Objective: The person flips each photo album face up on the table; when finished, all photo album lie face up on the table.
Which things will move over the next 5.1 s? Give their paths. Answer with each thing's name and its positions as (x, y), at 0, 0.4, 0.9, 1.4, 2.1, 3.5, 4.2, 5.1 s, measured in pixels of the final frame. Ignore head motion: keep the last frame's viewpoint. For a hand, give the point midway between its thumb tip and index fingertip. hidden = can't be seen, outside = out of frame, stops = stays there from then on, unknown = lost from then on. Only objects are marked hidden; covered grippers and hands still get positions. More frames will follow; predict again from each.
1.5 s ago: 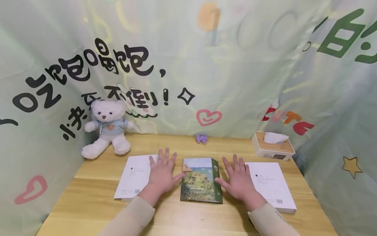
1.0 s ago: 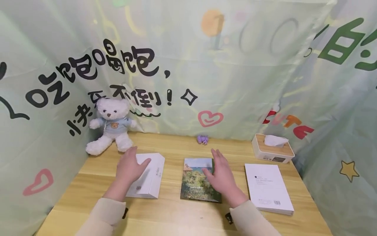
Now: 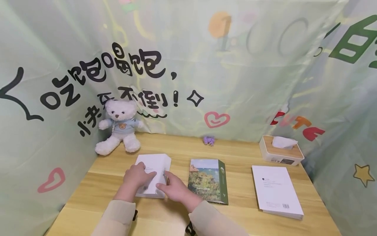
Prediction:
white photo album: (152, 175) (152, 175) (152, 174) (154, 174) (162, 172) (166, 166) (164, 165) (162, 164)
left hand: (152, 172) (150, 172) (152, 173) (153, 173) (161, 170) (166, 163) (162, 163) (163, 166)
right hand: (164, 177) (164, 180) (165, 182) (167, 182) (176, 178) (175, 171) (171, 175) (170, 175)

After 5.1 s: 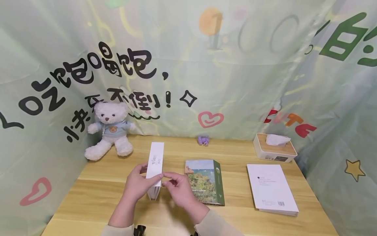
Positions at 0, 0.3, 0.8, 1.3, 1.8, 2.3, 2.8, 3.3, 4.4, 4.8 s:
white photo album: (155, 170) (154, 170) (151, 170) (149, 171) (146, 173) (145, 175) (145, 175) (145, 176) (143, 176) (141, 175)
left hand: (157, 170) (158, 172) (151, 173) (142, 172) (136, 176) (133, 178) (131, 178) (131, 181) (129, 177) (161, 168)
right hand: (165, 179) (164, 181) (161, 189) (159, 192) (157, 198) (157, 200) (157, 199) (158, 193) (167, 191) (208, 182)

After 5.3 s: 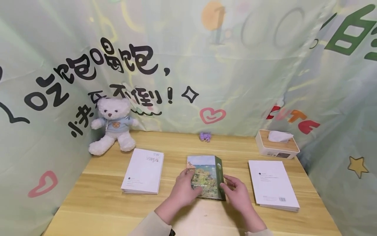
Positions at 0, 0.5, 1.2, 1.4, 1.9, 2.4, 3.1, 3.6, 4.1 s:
left hand: (201, 180) (201, 183) (205, 186) (208, 185) (211, 186) (212, 185) (211, 176) (209, 170) (209, 173)
right hand: (226, 181) (224, 182) (225, 181) (224, 179) (224, 178) (225, 177) (223, 175) (220, 176) (218, 178)

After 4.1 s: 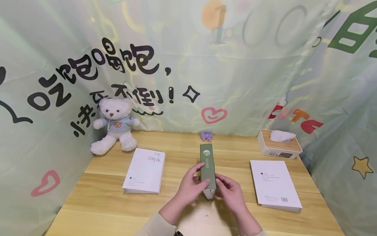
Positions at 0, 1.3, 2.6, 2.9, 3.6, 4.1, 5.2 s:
green photo album with landscape painting cover: (207, 170) (204, 173) (205, 175) (205, 175) (203, 175) stops
left hand: (211, 172) (205, 174) (202, 177) (201, 177) (199, 177) (199, 173) (258, 191)
right hand: (219, 178) (213, 184) (215, 186) (213, 186) (212, 188) (226, 186) (290, 184)

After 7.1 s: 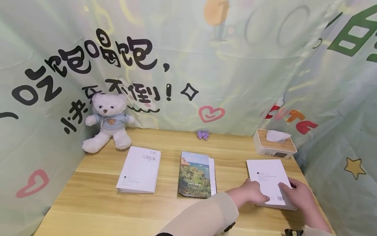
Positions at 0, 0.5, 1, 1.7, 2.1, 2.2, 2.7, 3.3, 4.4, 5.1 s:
white photo album: (270, 183) (272, 181) (272, 179) (273, 177) (273, 177) (273, 177) (274, 177) (272, 177) (267, 177) (264, 178)

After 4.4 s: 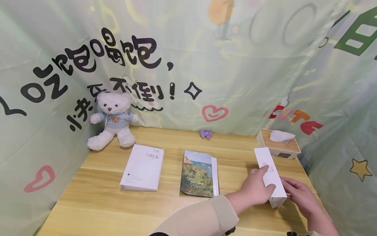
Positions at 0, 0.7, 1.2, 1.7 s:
left hand: (276, 177) (272, 179) (267, 180) unknown

